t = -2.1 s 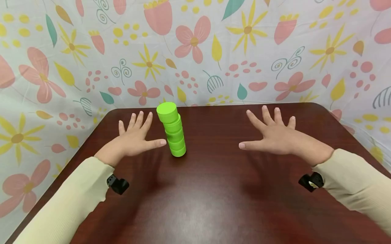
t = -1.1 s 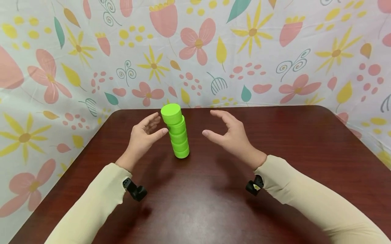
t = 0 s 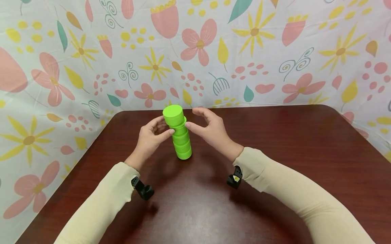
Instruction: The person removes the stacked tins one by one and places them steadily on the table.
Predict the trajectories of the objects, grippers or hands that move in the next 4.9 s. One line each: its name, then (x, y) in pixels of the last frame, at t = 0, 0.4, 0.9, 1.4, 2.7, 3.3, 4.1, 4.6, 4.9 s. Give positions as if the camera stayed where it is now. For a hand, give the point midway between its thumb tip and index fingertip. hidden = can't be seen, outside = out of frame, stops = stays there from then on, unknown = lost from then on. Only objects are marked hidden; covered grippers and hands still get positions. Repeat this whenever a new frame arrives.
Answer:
round lime green tin: (173, 115) (173, 115) (173, 115) (174, 114) (174, 115) (183, 109) (200, 118) (200, 130) (199, 138)
right hand: (196, 117) (191, 113) (188, 111) (183, 110) (181, 112) (190, 106) (207, 115) (207, 129) (206, 136)

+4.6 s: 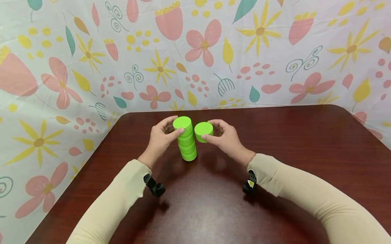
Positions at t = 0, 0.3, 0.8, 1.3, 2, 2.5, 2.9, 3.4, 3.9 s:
round lime green tin: (204, 131) (204, 140) (205, 145) (208, 148) (208, 149) stops
left hand: (187, 123) (186, 123) (187, 123) (187, 123) (187, 123) (186, 122) (187, 122) (184, 127) (186, 133)
right hand: (211, 130) (211, 138) (212, 144) (214, 146) (215, 148) (216, 149) (216, 150) (217, 138) (203, 124)

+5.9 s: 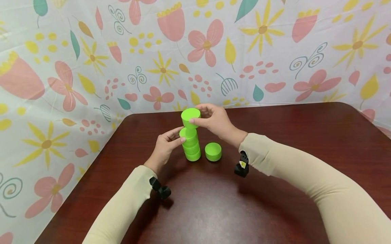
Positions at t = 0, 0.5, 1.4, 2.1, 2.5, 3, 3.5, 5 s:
round lime green tin: (191, 118) (207, 115) (224, 128) (230, 139) (231, 143) (230, 149) (231, 150) (231, 152)
left hand: (190, 133) (190, 133) (190, 134) (190, 133) (190, 133) (190, 133) (190, 133) (192, 141)
right hand: (199, 114) (215, 111) (232, 125) (238, 137) (238, 141) (237, 146) (239, 148) (205, 128)

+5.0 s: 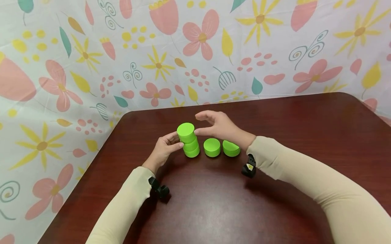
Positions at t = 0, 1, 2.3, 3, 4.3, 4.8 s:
round lime green tin: (186, 132) (186, 132) (211, 125) (235, 125) (250, 140) (250, 144)
right hand: (202, 124) (193, 130) (218, 121) (243, 122) (258, 137) (258, 140)

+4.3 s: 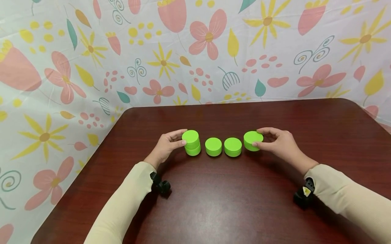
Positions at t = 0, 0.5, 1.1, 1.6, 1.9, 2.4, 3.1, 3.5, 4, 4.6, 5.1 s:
round lime green tin: (191, 139) (191, 139) (191, 139) (191, 139) (191, 139) (191, 139) (191, 139) (191, 139) (191, 139) (196, 134) (217, 131)
left hand: (193, 136) (193, 136) (193, 136) (193, 136) (192, 136) (193, 140) (195, 144) stops
right hand: (261, 138) (261, 141) (260, 144) (261, 144) (261, 136) (228, 124) (196, 137) (196, 137) (197, 137) (202, 132) (223, 130)

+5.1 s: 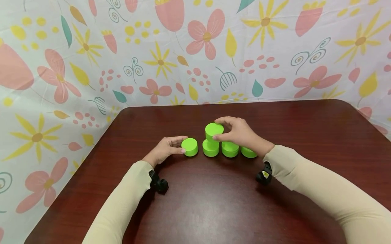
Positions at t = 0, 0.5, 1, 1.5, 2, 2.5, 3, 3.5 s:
round lime green tin: (214, 131) (233, 131) (248, 131) (263, 135) (271, 140) (271, 144) stops
right hand: (220, 130) (239, 129) (253, 129) (269, 132) (278, 137) (277, 142) stops

